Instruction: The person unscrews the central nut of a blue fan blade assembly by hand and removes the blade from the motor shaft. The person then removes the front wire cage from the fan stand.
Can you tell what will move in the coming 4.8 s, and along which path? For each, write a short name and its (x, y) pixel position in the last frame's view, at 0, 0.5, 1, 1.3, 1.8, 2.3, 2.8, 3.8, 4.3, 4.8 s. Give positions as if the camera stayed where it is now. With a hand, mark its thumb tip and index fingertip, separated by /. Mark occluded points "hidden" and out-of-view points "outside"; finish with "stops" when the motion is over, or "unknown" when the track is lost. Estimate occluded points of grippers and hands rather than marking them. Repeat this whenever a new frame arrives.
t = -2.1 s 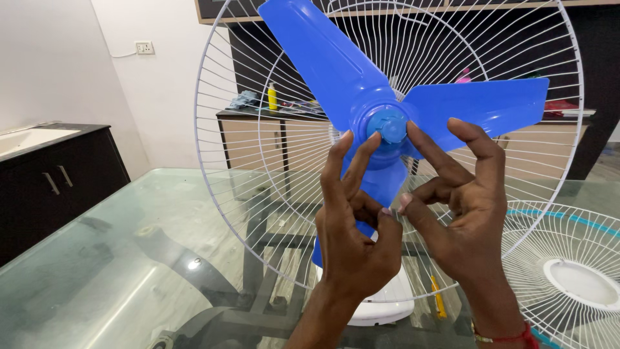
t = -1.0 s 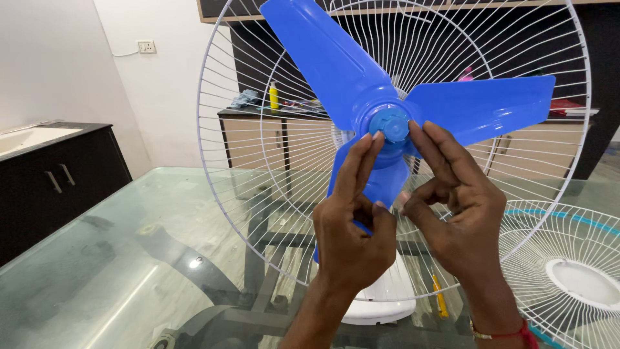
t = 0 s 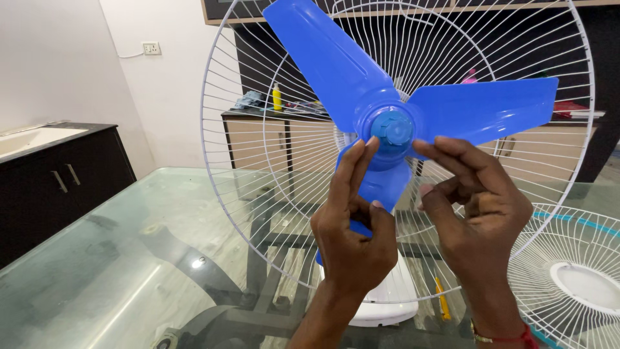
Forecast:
left hand: (376, 205)/(353, 141) (385, 214)/(363, 139) (389, 201)/(357, 134) (392, 212)/(357, 133) (393, 206)/(358, 139) (385, 201)/(353, 138) (387, 206)/(358, 136) (389, 205)/(352, 134) (388, 204)/(354, 137) (391, 199)/(354, 136)
right hand: (422, 181)/(443, 136) (415, 192)/(432, 138) (415, 186)/(446, 130) (413, 195)/(439, 133) (401, 203)/(434, 132) (404, 197)/(436, 134) (418, 183)/(442, 144) (411, 191)/(444, 149) (407, 194)/(446, 139) (403, 199)/(451, 132)

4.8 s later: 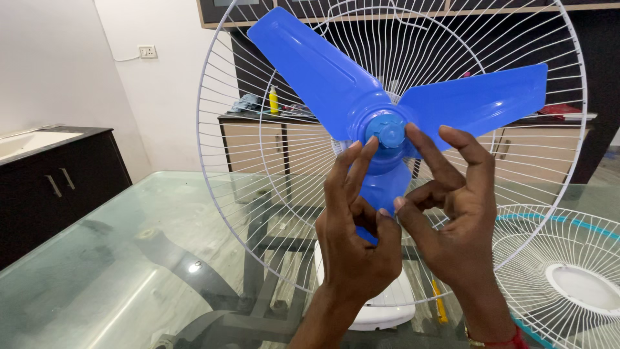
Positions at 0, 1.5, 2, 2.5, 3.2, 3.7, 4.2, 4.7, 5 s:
left hand: (387, 204)/(349, 143) (377, 211)/(339, 142) (382, 218)/(345, 137) (385, 211)/(345, 134) (384, 215)/(346, 138) (382, 222)/(346, 142) (386, 212)/(347, 139) (381, 214)/(345, 137) (377, 205)/(355, 130)
right hand: (398, 203)/(444, 138) (406, 197)/(456, 142) (409, 194)/(457, 142) (407, 198)/(453, 143) (408, 193)/(458, 141) (409, 193)/(458, 140) (402, 197)/(444, 151) (399, 203)/(432, 140) (422, 184)/(429, 156)

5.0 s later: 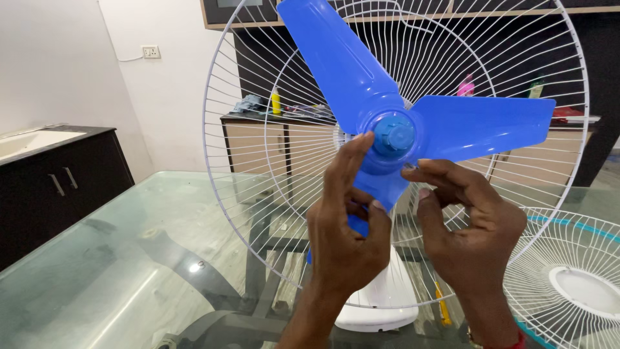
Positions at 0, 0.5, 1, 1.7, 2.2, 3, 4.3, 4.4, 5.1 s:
left hand: (377, 207)/(355, 134) (361, 177)/(347, 141) (357, 176)/(360, 149) (360, 187)/(356, 149) (360, 188)/(353, 148) (354, 185)/(353, 150) (358, 185)/(360, 148) stops
right hand: (421, 187)/(428, 159) (392, 164)/(395, 123) (385, 162)/(416, 127) (402, 160)/(421, 110) (390, 160)/(410, 117) (394, 153)/(408, 132) (386, 149)/(410, 120) (386, 148)/(415, 125) (389, 146)/(420, 134)

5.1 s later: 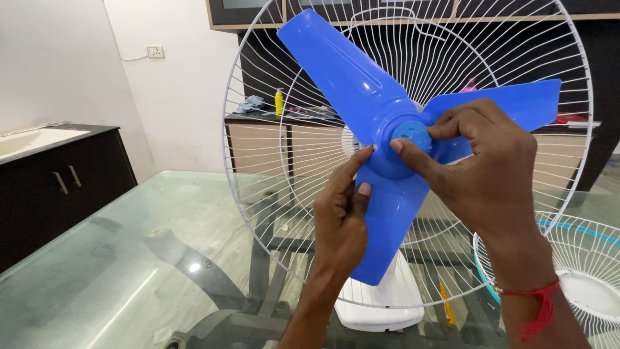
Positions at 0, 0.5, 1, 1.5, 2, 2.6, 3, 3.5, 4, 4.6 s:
right hand: (401, 146)/(432, 135) (395, 151)/(428, 139) (400, 165)/(410, 124) (404, 172)/(419, 112) (410, 159)/(436, 143) (413, 160)/(436, 151) (406, 165)/(410, 127) (410, 158)/(435, 131) (418, 163)/(425, 126) (419, 163)/(424, 128)

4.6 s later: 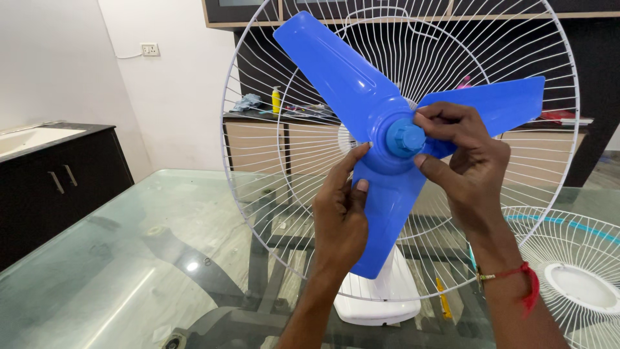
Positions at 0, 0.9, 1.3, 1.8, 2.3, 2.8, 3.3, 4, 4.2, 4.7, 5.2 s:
left hand: (366, 181)/(367, 147) (365, 183)/(364, 148) (363, 183)/(363, 148) (366, 184)/(366, 149) (378, 180)/(354, 146) (371, 183)/(363, 149) (371, 177)/(365, 143) (401, 191)/(363, 143) stops
right hand: (412, 160)/(417, 125) (394, 150)/(433, 141) (389, 167)/(404, 123) (380, 144)/(426, 145) (393, 162)/(424, 141) (389, 164)/(429, 152) (389, 132)/(429, 158) (389, 138)/(430, 159) (401, 136)/(436, 158) (385, 138)/(429, 155) (388, 152)/(423, 142)

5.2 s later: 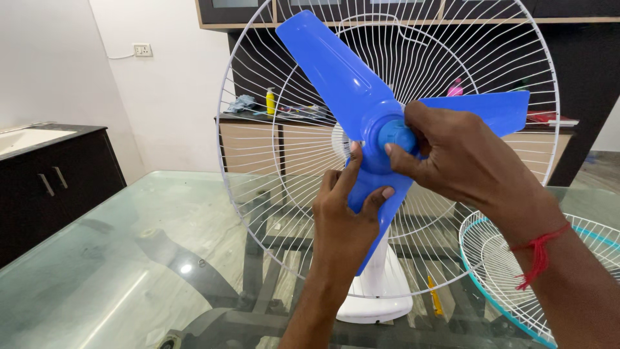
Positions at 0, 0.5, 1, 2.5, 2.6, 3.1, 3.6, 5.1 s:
right hand: (382, 152)/(415, 142) (380, 161)/(408, 135) (384, 166)/(418, 133) (386, 155)/(408, 133) (395, 150)/(431, 149) (390, 150)/(412, 133) (395, 160)/(420, 129) (392, 153)/(441, 164)

